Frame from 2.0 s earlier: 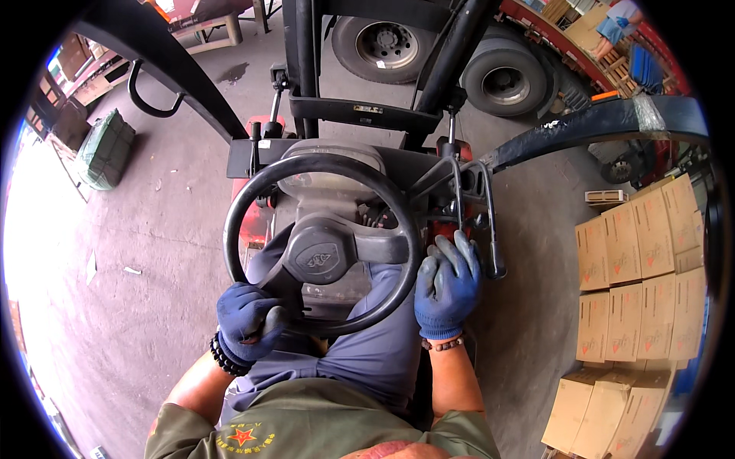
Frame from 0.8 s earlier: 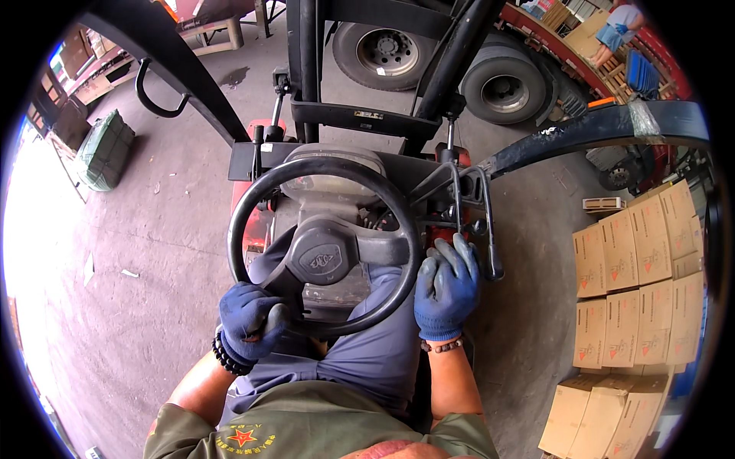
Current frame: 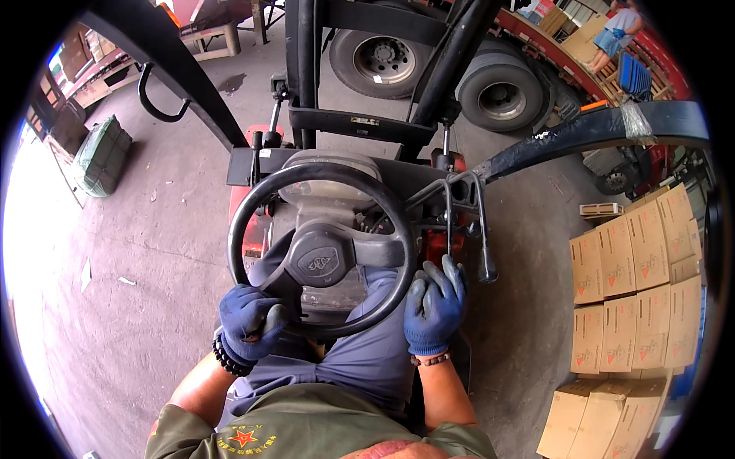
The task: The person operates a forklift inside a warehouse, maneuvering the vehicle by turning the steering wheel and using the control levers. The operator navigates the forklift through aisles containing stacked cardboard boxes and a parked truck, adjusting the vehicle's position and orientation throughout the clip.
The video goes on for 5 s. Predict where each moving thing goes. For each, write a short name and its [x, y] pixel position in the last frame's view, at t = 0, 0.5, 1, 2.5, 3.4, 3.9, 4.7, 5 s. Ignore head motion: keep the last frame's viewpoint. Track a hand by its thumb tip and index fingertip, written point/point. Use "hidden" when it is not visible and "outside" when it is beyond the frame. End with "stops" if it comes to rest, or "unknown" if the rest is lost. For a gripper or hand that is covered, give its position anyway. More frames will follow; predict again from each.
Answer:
black steering wheel: [320, 255] [315, 258] [317, 261] [348, 269] [358, 292] [335, 281] [322, 280] [283, 294]
black control lever: [482, 231] [482, 231] [485, 213] [495, 235] [495, 235] [493, 223] [490, 237] [484, 235]
left hand: [277, 309]/[277, 308] [278, 315]/[274, 309] [278, 320]/[274, 315] [303, 326]/[298, 325] [305, 350]/[300, 354] [297, 342]/[291, 347] [468, 356]/[432, 356] [458, 169]/[411, 188]
right hand: [421, 280]/[420, 277] [415, 289]/[415, 287] [487, 227]/[490, 224] [455, 209]/[456, 213] [516, 280]/[496, 280] [502, 244]/[488, 249] [492, 267]/[483, 259] [484, 266]/[475, 259]

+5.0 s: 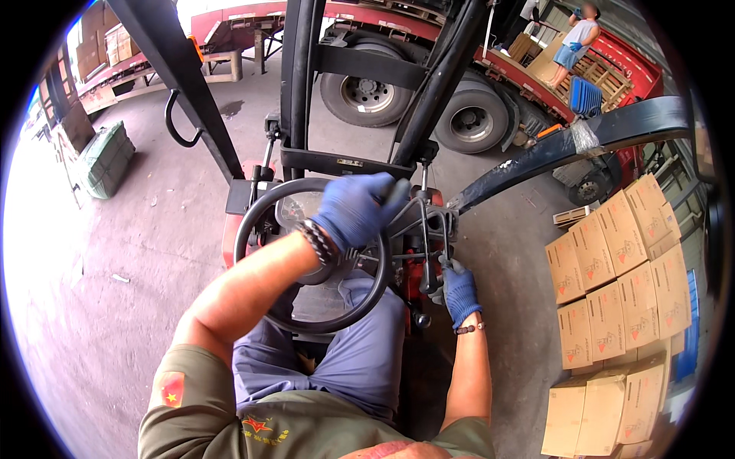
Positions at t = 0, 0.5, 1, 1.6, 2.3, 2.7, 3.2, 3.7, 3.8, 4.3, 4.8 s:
black steering wheel: [314, 256] [321, 272] [329, 281] [332, 293] [339, 297] [336, 290] [320, 308] [320, 327] [327, 331] [297, 325] [291, 347]
black control lever: [446, 242] [452, 243] [458, 251] [458, 264] [450, 279] stops
left hand: [407, 187]/[384, 199] [297, 187]/[292, 201] [269, 251]/[267, 261] [299, 326]/[294, 329] [349, 360]/[341, 360] [415, 344]/[396, 341] [422, 317]/[400, 317] [423, 338]/[402, 338] [429, 341]/[408, 342] [409, 346]/[386, 345] [406, 374]/[382, 371]
right hand: [444, 260]/[438, 257] [451, 253]/[442, 257] [459, 256]/[448, 255] [466, 264]/[449, 263] [424, 314]/[423, 317] [421, 313]/[418, 316] [413, 323]/[410, 324] [413, 334]/[411, 335] [416, 334]/[414, 336] [403, 336]/[401, 336] [402, 348]/[400, 348]

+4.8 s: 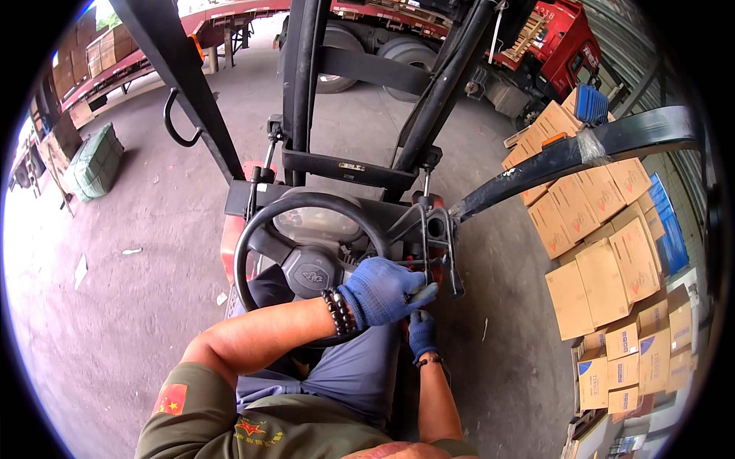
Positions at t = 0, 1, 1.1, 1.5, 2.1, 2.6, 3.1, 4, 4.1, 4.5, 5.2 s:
black steering wheel: [312, 270] [354, 360] [351, 369] [352, 407] [351, 419] [371, 450] [354, 426] [343, 399] [334, 397] [308, 407] [315, 385]
black control lever: [451, 251] [451, 251] [451, 251] [451, 251] [451, 251] [451, 251] [451, 251] [451, 251] [451, 251] [451, 251] [466, 296]
left hand: [432, 292]/[407, 293] [408, 433]/[392, 430] [376, 443]/[359, 442] [310, 363]/[299, 368] outside [449, 403]/[421, 397] outside outside/[379, 458] [413, 453]/[389, 448] [454, 387]/[421, 383] [276, 400]/[258, 411]
right hand: [413, 309]/[411, 312] [440, 355]/[436, 359] [440, 360]/[436, 365] [443, 364]/[438, 360] [454, 327]/[448, 334] [441, 304]/[444, 307] [455, 325]/[460, 329] [460, 313]/[467, 297] [452, 317]/[458, 301] [429, 312]/[433, 297] [480, 318]/[476, 309]

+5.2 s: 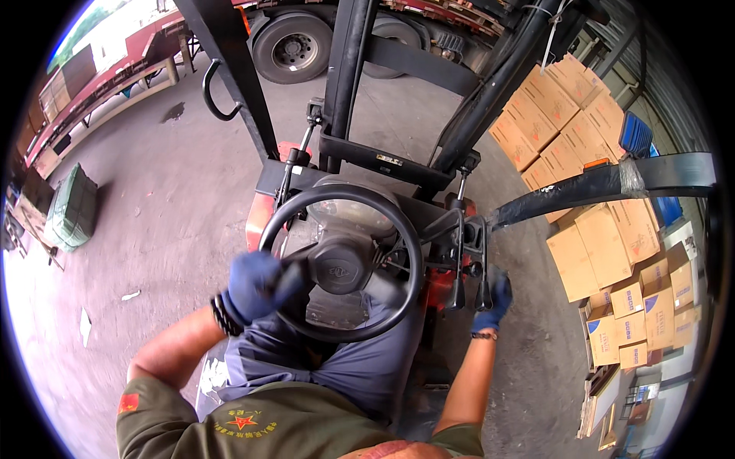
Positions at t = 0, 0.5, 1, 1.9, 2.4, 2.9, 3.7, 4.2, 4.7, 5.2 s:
black steering wheel: [341, 263] [330, 213] [195, 230] [284, 157] [354, 136] [367, 125] [342, 106] [319, 98] [320, 93] [271, 118]
black control lever: [459, 264] [455, 223] [320, 265] [418, 174] [460, 170] [460, 170] [460, 170] [460, 170] [423, 126] hidden
black control lever: [485, 265] [473, 269] [473, 269] [473, 269] [486, 198] [481, 172] [454, 132] [446, 134] [419, 112] [398, 119]
left hand: [300, 271]/[278, 282] [457, 256]/[428, 258] [246, 172]/[242, 189] [336, 83]/[323, 99] [401, 79]/[388, 85] [450, 97]/[433, 104] [355, 145]/[338, 146] [304, 113]/[291, 118] [310, 100]/[296, 108] [287, 81]/[278, 95]
right hand: [496, 272]/[493, 265] [421, 257]/[436, 237] [268, 285]/[282, 277] [392, 185]/[397, 182] [477, 181]/[477, 176] [464, 149]/[468, 146] [431, 124]/[437, 122] [446, 131]/[448, 133] [399, 120]/[401, 118] [387, 118]/[393, 121]

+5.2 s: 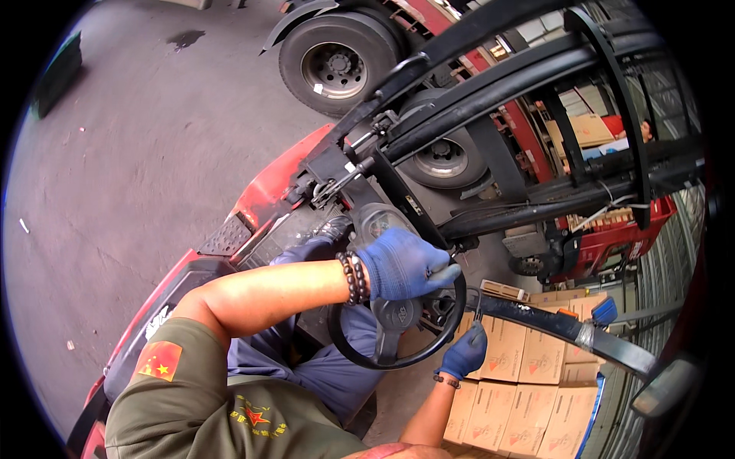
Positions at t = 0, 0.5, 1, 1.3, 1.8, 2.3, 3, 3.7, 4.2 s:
black steering wheel: [396, 305] [373, 298] [380, 294] [404, 296] [420, 303] [427, 309] [441, 312] [454, 318] [412, 309]
black control lever: [478, 314] [463, 309] [473, 306] [486, 301] [495, 302] [498, 305] [482, 346] stops
left hand: [454, 274]/[424, 272] [403, 260]/[379, 259] [410, 255]/[384, 255] [447, 256]/[424, 258] [472, 268]/[450, 270] [485, 280]/[463, 284] [483, 281]/[474, 289] [500, 290]/[481, 293] [404, 330]/[400, 319]
right hand: [477, 327]/[477, 324] [461, 319]/[459, 318] [471, 311]/[470, 313] [494, 307]/[489, 309] [511, 309]/[503, 313] [518, 317]/[512, 319] [448, 328]/[441, 327] [440, 281]/[434, 283] [388, 341]/[377, 338]

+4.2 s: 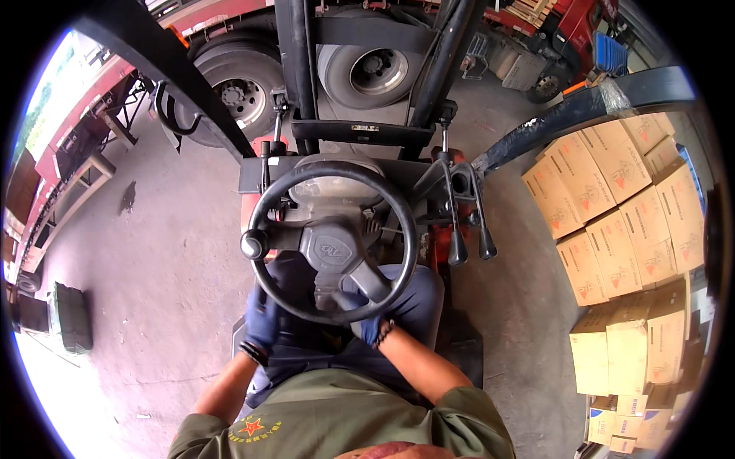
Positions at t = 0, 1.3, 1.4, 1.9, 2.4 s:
left hand: [272, 290]/[272, 279] [240, 349]/[240, 355] [240, 348]/[241, 354] [248, 341]/[250, 347] [252, 324]/[245, 334]
right hand: [332, 292]/[324, 295] [243, 372]/[245, 381] [240, 371]/[243, 381] [251, 368]/[245, 366] [271, 369]/[260, 360]

